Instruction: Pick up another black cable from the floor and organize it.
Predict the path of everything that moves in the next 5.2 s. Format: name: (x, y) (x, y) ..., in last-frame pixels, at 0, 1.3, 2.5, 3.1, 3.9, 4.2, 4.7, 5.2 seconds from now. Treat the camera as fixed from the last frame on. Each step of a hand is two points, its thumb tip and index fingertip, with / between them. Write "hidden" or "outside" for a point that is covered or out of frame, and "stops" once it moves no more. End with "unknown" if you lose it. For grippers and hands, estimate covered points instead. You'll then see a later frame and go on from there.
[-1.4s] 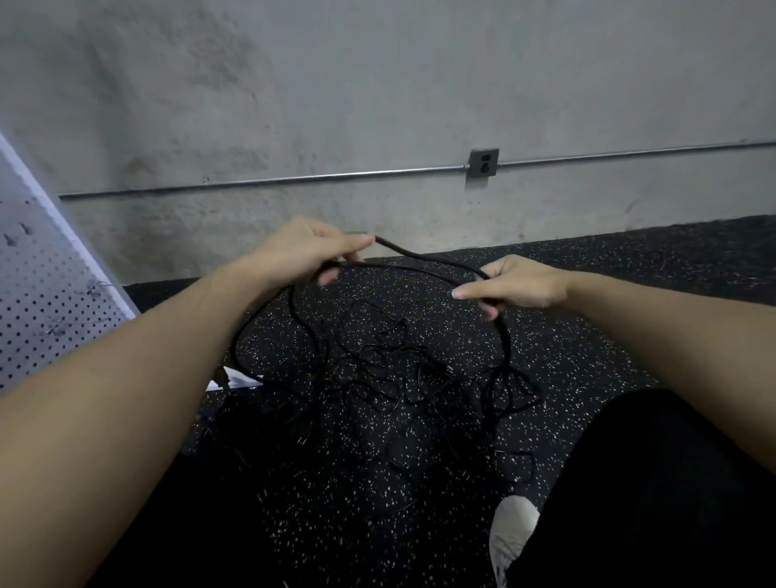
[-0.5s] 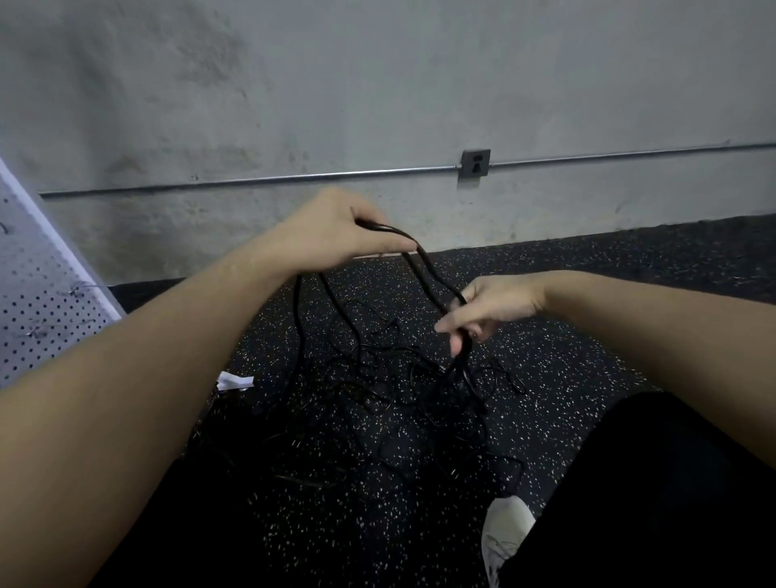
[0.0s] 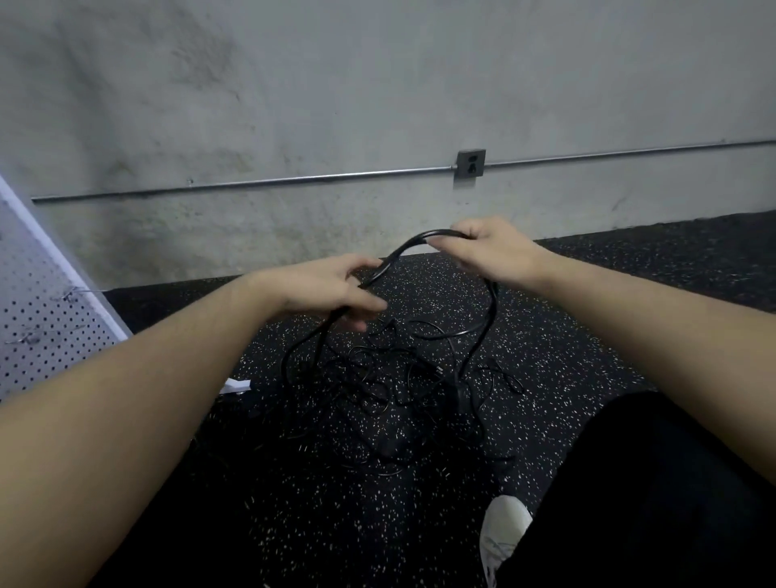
black power cable: (406, 245) (414, 236) (386, 245) (396, 260) (447, 263) (417, 251) (398, 234) (416, 246)
left hand: (386, 305)/(388, 273) (407, 235)/(395, 243) (319, 217)/(332, 237) (369, 235)/(384, 256) (449, 338)/(448, 330) (430, 280)/(436, 293) (367, 203)/(391, 233) (429, 260)/(438, 276)
right hand: (427, 242)/(454, 262) (433, 300)/(418, 312) (447, 241)/(466, 276) (419, 255)/(424, 267) (462, 191)/(454, 213) (461, 172)/(413, 211) (402, 245)/(405, 272) (445, 218)/(409, 234)

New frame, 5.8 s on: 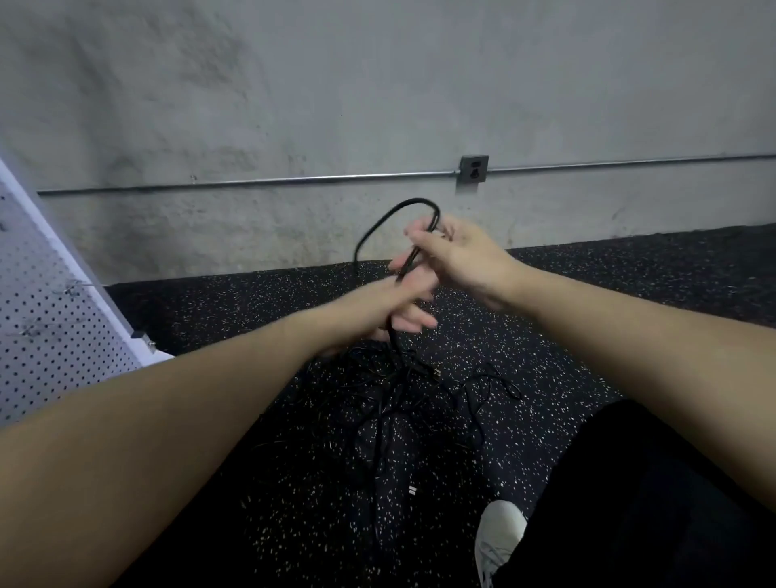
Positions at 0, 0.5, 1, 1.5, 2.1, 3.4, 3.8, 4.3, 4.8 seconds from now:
black power cable: (409, 261) (402, 264) (408, 285) (373, 274) (380, 256) (417, 245) (435, 275) (419, 258) (402, 220)
left hand: (434, 269)/(436, 294) (414, 281)/(407, 306) (385, 232)/(385, 244) (332, 229)/(336, 234) (325, 218)/(339, 235) (375, 227)/(401, 263) (421, 316)/(423, 329) (400, 260)/(395, 275) (382, 299)/(377, 316)
right hand: (407, 234)/(405, 237) (455, 220)/(425, 238) (390, 288)/(403, 321) (435, 311)/(397, 332) (413, 255)/(405, 290) (402, 251)/(391, 275) (474, 208)/(460, 214) (438, 231)/(455, 251) (462, 194)/(465, 221)

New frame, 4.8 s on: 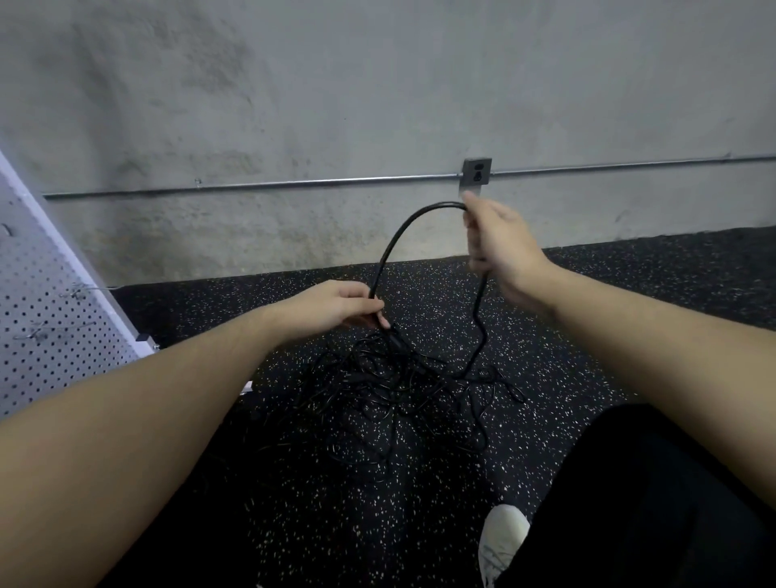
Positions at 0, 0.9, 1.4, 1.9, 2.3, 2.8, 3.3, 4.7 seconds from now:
black power cable: (406, 224) (402, 244) (402, 238) (408, 271) (415, 268) (354, 271) (345, 272) (380, 262)
left hand: (386, 303)/(381, 320) (372, 256)/(374, 282) (383, 254)/(387, 284) (442, 295)/(432, 290) (430, 274)/(437, 283) (359, 232)/(367, 223) (340, 230)/(318, 205) (381, 282)/(382, 303)
right hand: (465, 199)/(468, 226) (430, 261)/(425, 265) (414, 235)/(400, 245) (427, 205)/(411, 212) (437, 203)/(427, 218) (374, 321)/(360, 338) (364, 301)/(384, 339) (403, 240)/(436, 259)

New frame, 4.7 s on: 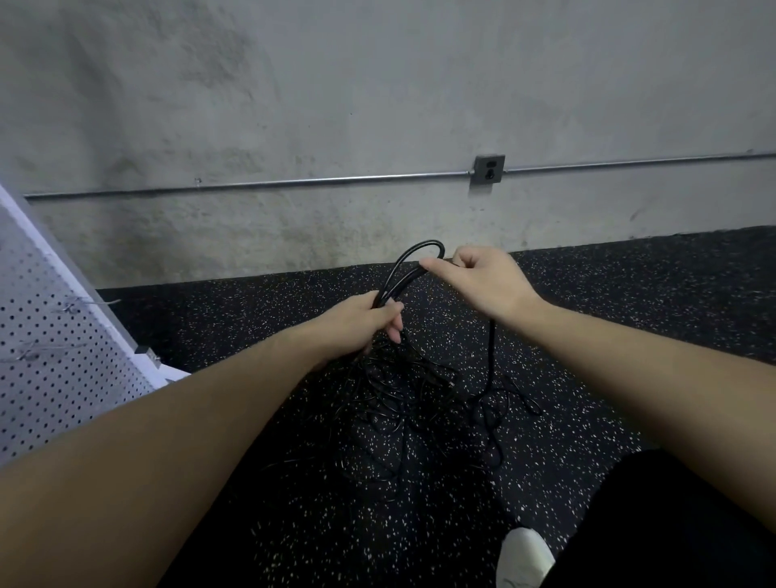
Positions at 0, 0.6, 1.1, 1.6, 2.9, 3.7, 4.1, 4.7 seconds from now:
black power cable: (398, 281) (412, 297) (422, 274) (425, 280) (337, 281) (398, 293) (394, 296) (417, 289)
left hand: (398, 301)/(399, 325) (426, 311)/(414, 339) (438, 289)/(426, 325) (439, 290)/(447, 330) (350, 276)/(362, 303) (400, 304)/(402, 343) (399, 303)/(395, 353) (443, 308)/(429, 331)
right hand: (423, 258)/(460, 279) (446, 234)/(440, 251) (464, 206)/(474, 232) (464, 208)/(474, 231) (422, 274)/(418, 300) (425, 264)/(445, 286) (439, 245)/(450, 263) (449, 217)/(458, 240)

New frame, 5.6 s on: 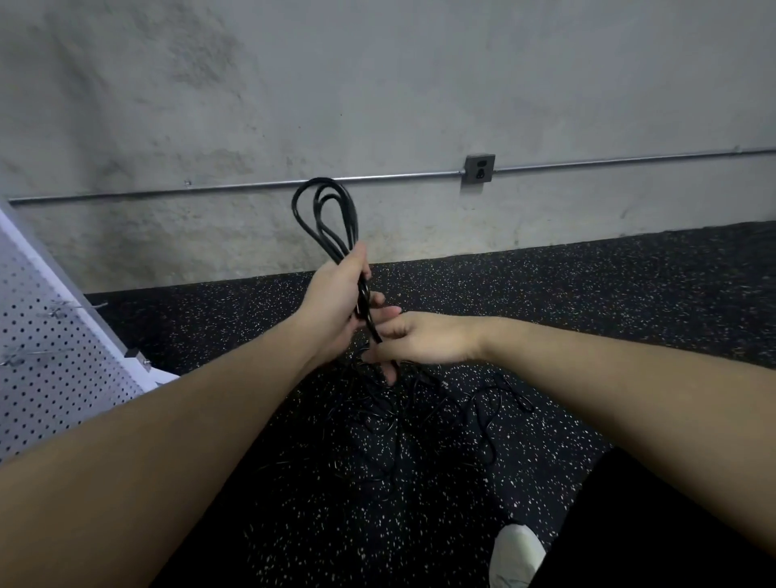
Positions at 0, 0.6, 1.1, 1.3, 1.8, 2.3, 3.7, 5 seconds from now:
black power cable: (346, 249) (351, 276) (388, 281) (397, 291) (406, 297) (404, 291) (317, 242) (413, 303)
left hand: (363, 241)/(366, 270) (361, 289)/(370, 305) (383, 264)/(402, 320) (420, 291)/(419, 330) (418, 317)/(397, 344) (431, 303)/(421, 321) (346, 250)/(363, 255) (428, 325)/(420, 355)
right hand: (365, 358)/(381, 375) (402, 312)/(439, 318) (422, 270)/(429, 289) (414, 262)/(468, 276) (429, 243)/(438, 247) (434, 224)/(439, 222) (390, 344)/(403, 346) (440, 246)/(456, 251)

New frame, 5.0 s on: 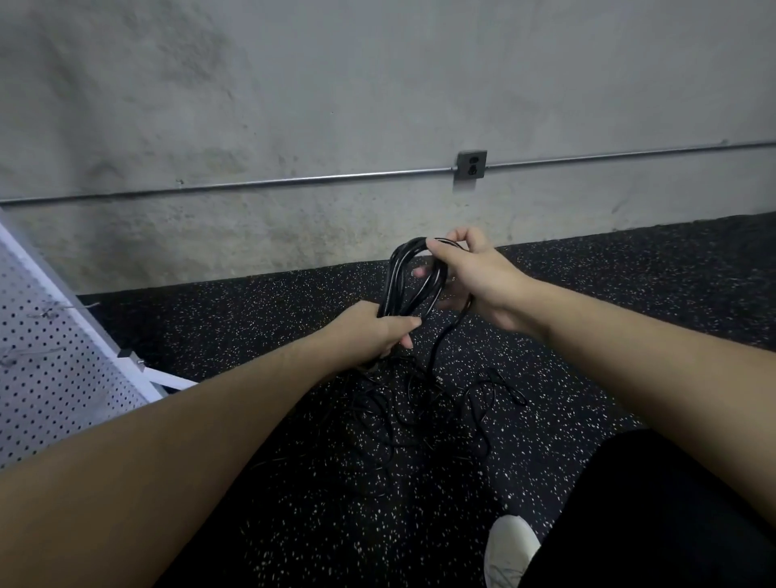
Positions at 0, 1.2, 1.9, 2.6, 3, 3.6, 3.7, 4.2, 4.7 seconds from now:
black power cable: (403, 297) (342, 243) (366, 269) (402, 293) (400, 283) (396, 283) (383, 272) (326, 232) (325, 264)
left hand: (418, 319)/(410, 349) (372, 241)/(393, 263) (391, 260)/(402, 305) (412, 313)/(423, 342) (420, 304)/(429, 335) (424, 307)/(413, 339) (410, 289)/(408, 322) (349, 237)/(373, 250) (359, 273)/(370, 288)
right hand: (429, 240)/(444, 245) (396, 361)/(398, 374) (409, 250)/(421, 276) (409, 244)/(445, 238) (399, 236)/(407, 256) (439, 202)/(407, 251) (427, 248)/(394, 273) (377, 343)/(397, 351) (405, 291)/(398, 308)

